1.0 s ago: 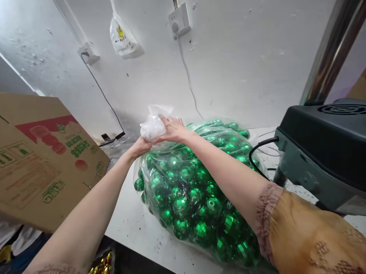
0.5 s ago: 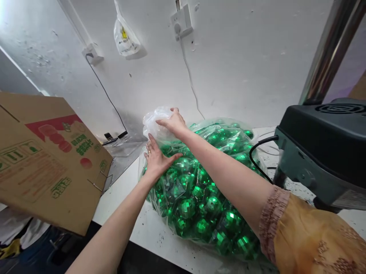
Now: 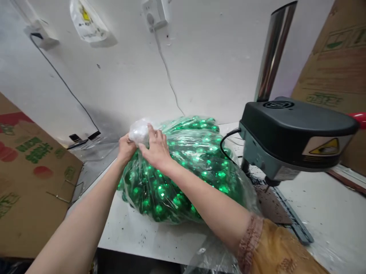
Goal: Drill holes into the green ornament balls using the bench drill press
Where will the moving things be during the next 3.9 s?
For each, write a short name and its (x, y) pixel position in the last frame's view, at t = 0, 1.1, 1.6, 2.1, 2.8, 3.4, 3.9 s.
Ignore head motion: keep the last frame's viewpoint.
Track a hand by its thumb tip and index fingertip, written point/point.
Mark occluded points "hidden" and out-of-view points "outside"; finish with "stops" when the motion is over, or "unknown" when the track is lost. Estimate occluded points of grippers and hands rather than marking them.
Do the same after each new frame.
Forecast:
clear plastic bag of green balls: (183, 171) (174, 165) (171, 168) (167, 172) stops
green faceted ornament ball: hidden hidden hidden hidden (224, 178) (246, 199) (257, 203)
left hand: (143, 140)/(141, 141) (145, 147)/(143, 144) (145, 154)/(139, 157) (237, 193)/(245, 197) (225, 193)/(230, 188) (253, 203)/(252, 191) (256, 194)/(245, 188)

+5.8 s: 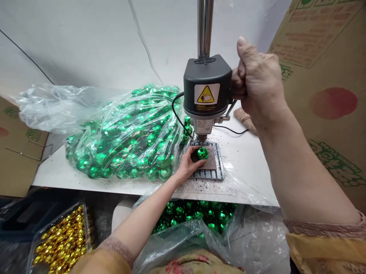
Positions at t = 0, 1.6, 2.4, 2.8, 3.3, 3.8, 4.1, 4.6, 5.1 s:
drill press lever with red knob: (236, 97) (232, 126) (231, 130) (234, 110) stops
green faceted ornament ball: hidden hidden hidden hidden hidden hidden hidden (179, 143) (192, 147)
left hand: (206, 160)/(201, 148) (207, 160)/(202, 148) (206, 160)/(201, 147) (205, 159)/(198, 148) (196, 221)/(202, 210) (168, 167)/(173, 161) (172, 155)/(178, 152) (183, 142)/(181, 139) (190, 145)/(189, 140)
right hand: (237, 37)/(244, 74) (240, 125)/(248, 147) (234, 139)/(244, 155) (240, 68)/(245, 102) (242, 65)/(242, 102) (245, 65)/(243, 103) (245, 64)/(244, 103) (245, 63)/(244, 103) (245, 58)/(245, 102)

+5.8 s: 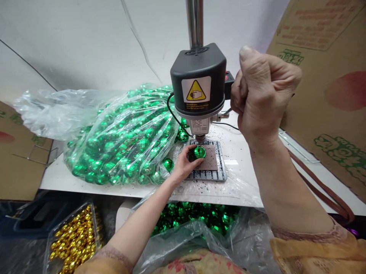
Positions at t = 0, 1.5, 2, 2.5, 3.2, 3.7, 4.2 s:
drill press lever with red knob: (234, 107) hidden (229, 125) (229, 129) (231, 111) stops
left hand: (203, 158)/(197, 146) (207, 160)/(201, 147) (207, 160)/(202, 147) (207, 160)/(201, 147) (192, 187)/(194, 182) (184, 141)/(191, 133) (188, 141)/(186, 133)

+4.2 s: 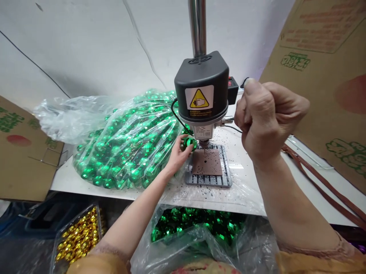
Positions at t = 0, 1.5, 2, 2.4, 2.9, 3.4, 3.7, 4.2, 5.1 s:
drill press lever with red knob: (237, 118) (236, 119) (235, 125) (235, 128) (234, 130) (232, 123) (230, 123) (232, 123) (237, 122)
green faceted ornament ball: (190, 143) (207, 158) (207, 158) (206, 158) (206, 158) (205, 159) hidden hidden hidden
green faceted ornament ball: (174, 168) (174, 168) (174, 168) (174, 168) (174, 168) (174, 168) (174, 168) (173, 162) (197, 155)
left hand: (192, 145)/(190, 137) (211, 163)/(204, 152) (211, 164)/(204, 152) (212, 163)/(205, 152) (211, 163)/(204, 152) (210, 163)/(202, 154) (211, 221)/(206, 207) (180, 168)/(183, 161) (192, 150)/(192, 150)

